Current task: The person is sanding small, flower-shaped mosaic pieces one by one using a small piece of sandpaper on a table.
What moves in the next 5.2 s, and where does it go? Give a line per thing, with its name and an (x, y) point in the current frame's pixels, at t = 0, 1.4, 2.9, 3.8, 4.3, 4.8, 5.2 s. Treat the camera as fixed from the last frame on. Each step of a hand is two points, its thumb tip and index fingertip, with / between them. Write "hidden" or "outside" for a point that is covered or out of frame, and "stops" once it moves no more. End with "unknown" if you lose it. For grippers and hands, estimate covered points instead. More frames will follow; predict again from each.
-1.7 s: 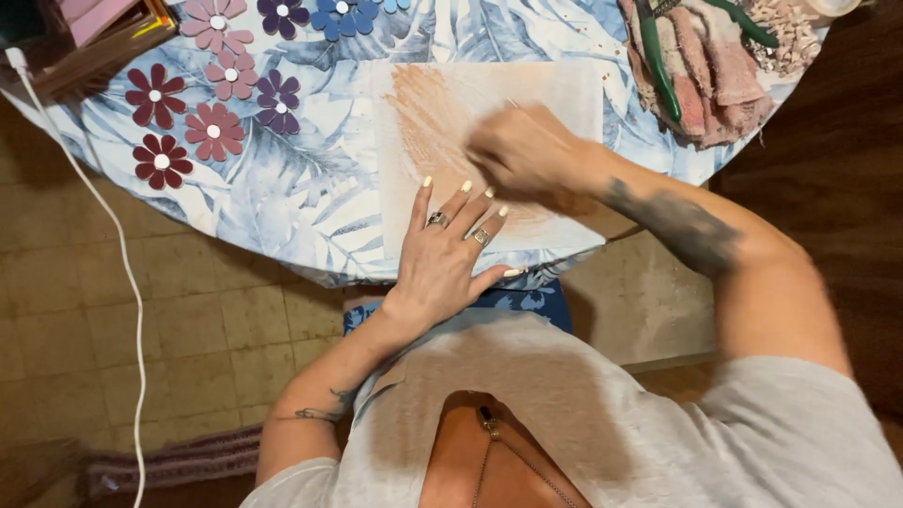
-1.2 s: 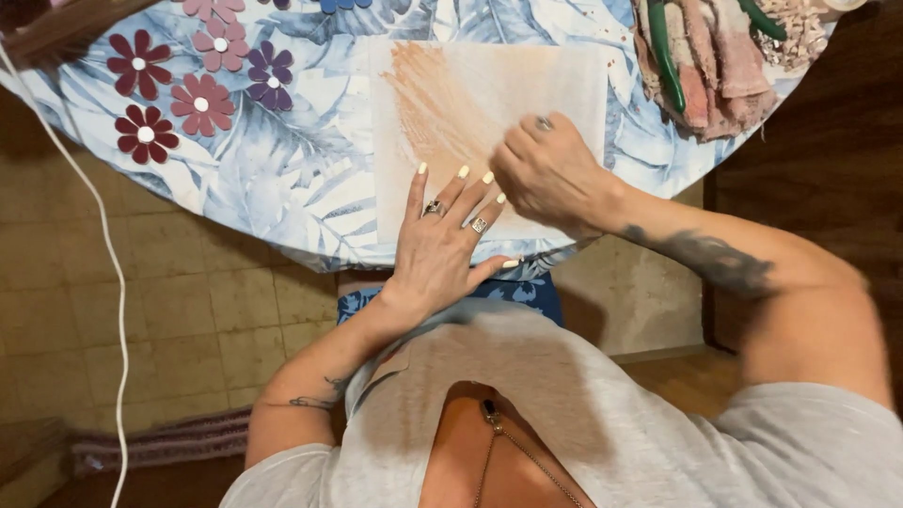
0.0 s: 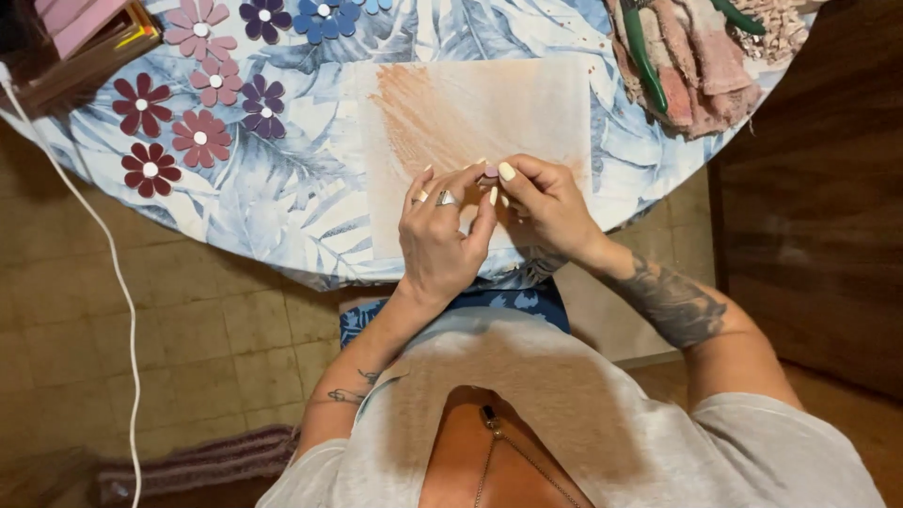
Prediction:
left hand: (487, 196)/(484, 167) (494, 257)/(478, 207) (498, 248)/(483, 196) (489, 203)/(482, 156) (476, 198)/(488, 161) (478, 197)/(496, 165) (474, 203)/(485, 169)
right hand: (500, 163)/(489, 187) (570, 194)/(571, 186) (501, 173)/(512, 168) (498, 179)/(497, 188) (494, 171)/(482, 193) (497, 181)/(494, 206) (508, 172)/(488, 205)

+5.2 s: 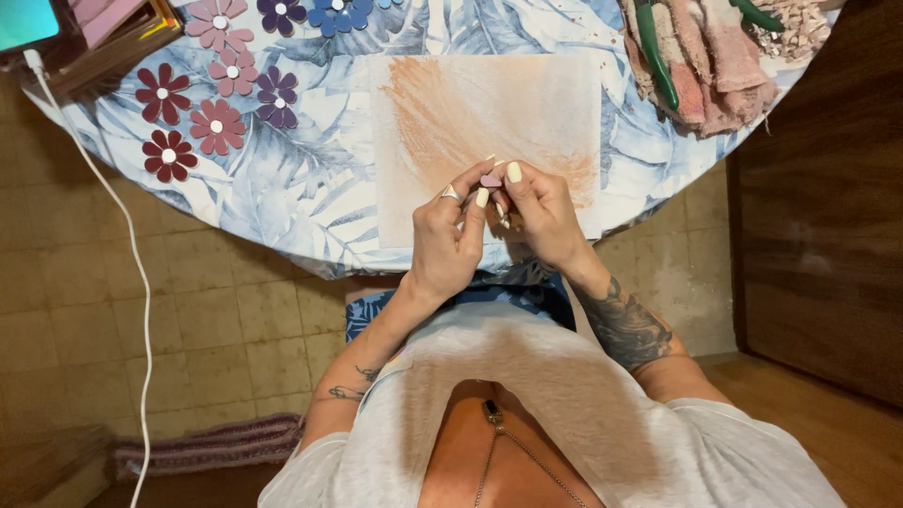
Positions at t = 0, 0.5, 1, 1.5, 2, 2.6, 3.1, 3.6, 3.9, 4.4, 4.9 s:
small pink petal tile: (491, 181) (488, 185) (431, 167) (236, 17) (231, 27) stops
left hand: (474, 195)/(486, 161) (472, 198)/(484, 167) (433, 189)/(422, 139) (325, 171)/(325, 137) (304, 158)/(308, 130) (208, 81)/(201, 54) (212, 66)/(208, 54) (217, 65)/(214, 60) (223, 67)/(222, 74) (224, 64)/(220, 62) (198, 60)/(184, 32)
right hand: (508, 164)/(489, 197) (511, 168)/(482, 199) (423, 162)/(422, 158) (238, 13)/(233, 7) (226, 15)/(229, 14) (246, 27)/(242, 16) (234, 12)/(237, 4) (237, 10)/(231, 2) (240, 15)/(234, 7) (241, 24)/(235, 7) (245, 25)/(233, 5)

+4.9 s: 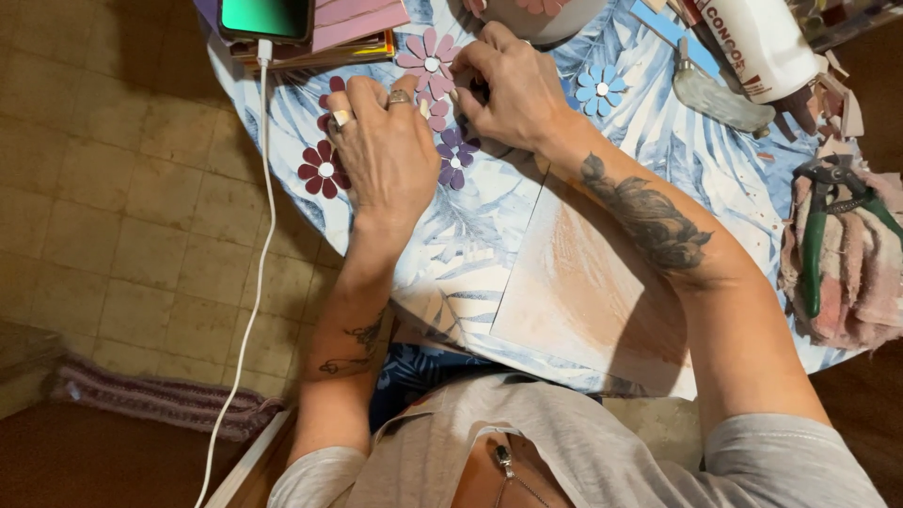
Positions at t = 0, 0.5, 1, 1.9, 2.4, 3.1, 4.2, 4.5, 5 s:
left hand: (414, 113)/(414, 82) (425, 100)/(404, 84) (423, 93)/(401, 91) (426, 88)/(395, 79) (427, 89)/(401, 80) (620, 244)/(616, 219) (619, 383)/(628, 334) (608, 385)/(624, 328) (610, 399)/(628, 335)
right hand: (462, 89)/(459, 65) (464, 102)/(462, 89) (468, 101)/(465, 91) (477, 110)/(474, 101) (468, 95)/(462, 100) (625, 217)/(614, 222) (664, 340)/(675, 346) (595, 198)/(605, 209) (637, 311)/(650, 305)

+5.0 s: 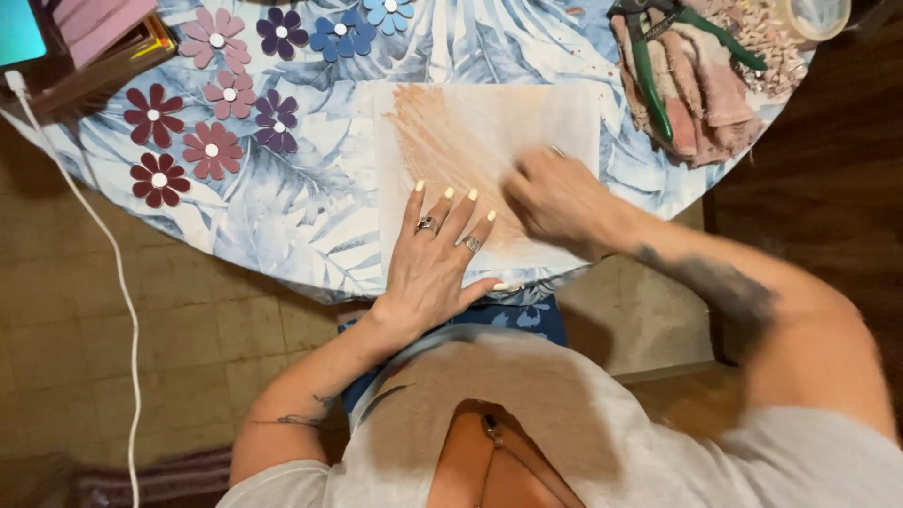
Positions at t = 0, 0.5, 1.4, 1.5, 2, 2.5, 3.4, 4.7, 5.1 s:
left hand: (502, 283)/(492, 219) (503, 294)/(492, 221) (511, 200)/(520, 179) (511, 201)/(511, 189) (521, 243)/(504, 209) (506, 280)/(499, 220) (509, 285)/(497, 220) (511, 294)/(497, 217) (509, 255)/(489, 206)
right hand: (508, 198)/(518, 188) (557, 234)/(564, 225) (531, 194)/(543, 212) (532, 187)/(537, 207) (530, 198)/(539, 208) (468, 136)/(470, 159) (435, 131)/(442, 126) (426, 110)/(437, 107) (571, 209)/(573, 212)

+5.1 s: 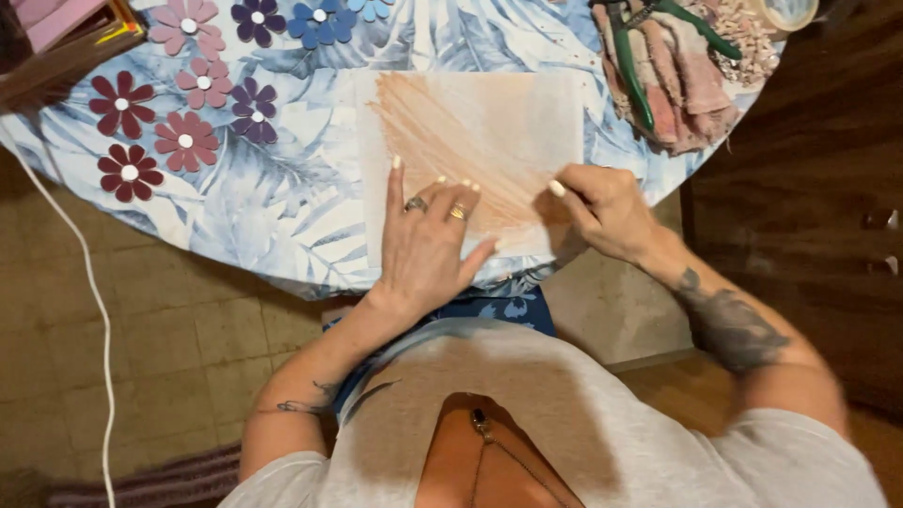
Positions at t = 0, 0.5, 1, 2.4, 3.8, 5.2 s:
small pink petal tile: hidden (515, 187) (519, 188) (498, 177) hidden (500, 200)
left hand: (497, 243)/(476, 193) (510, 205)/(514, 169) (508, 217)/(502, 184) (491, 196)/(489, 166) (496, 260)/(478, 204) (502, 216)/(490, 202)
right hand: (558, 195)/(559, 199) (518, 178)/(511, 194) (521, 189)/(525, 200) (504, 176)/(514, 192) (447, 124)/(467, 136) (504, 199)/(519, 205)

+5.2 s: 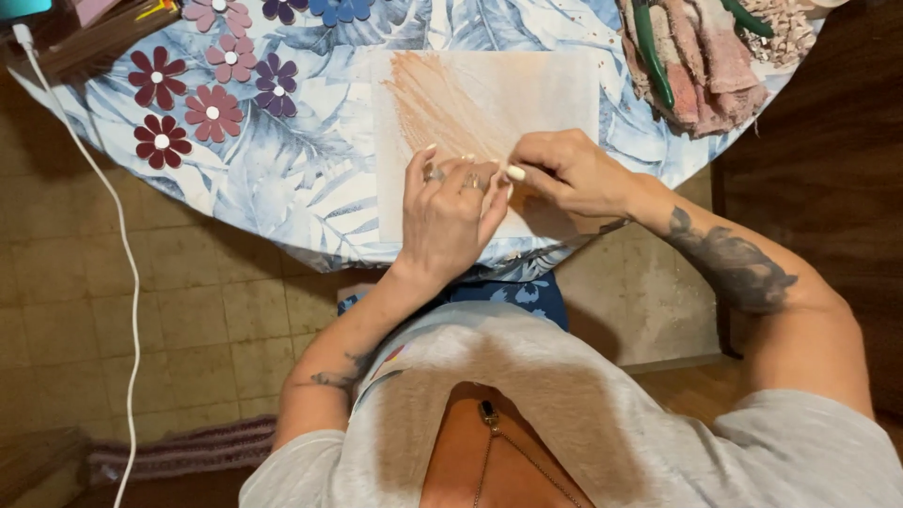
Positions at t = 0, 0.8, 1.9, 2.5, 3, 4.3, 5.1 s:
left hand: (505, 189)/(494, 175) (494, 246)/(483, 189) (491, 183)/(479, 152) (498, 188)/(494, 177) (486, 238)/(474, 188) (491, 246)/(475, 191) (496, 186)/(492, 153)
right hand: (507, 172)/(523, 179) (512, 186)/(534, 180) (507, 153)/(516, 169) (514, 169)/(527, 182) (420, 63)/(429, 74) (444, 100)/(461, 111) (508, 159)/(493, 174)

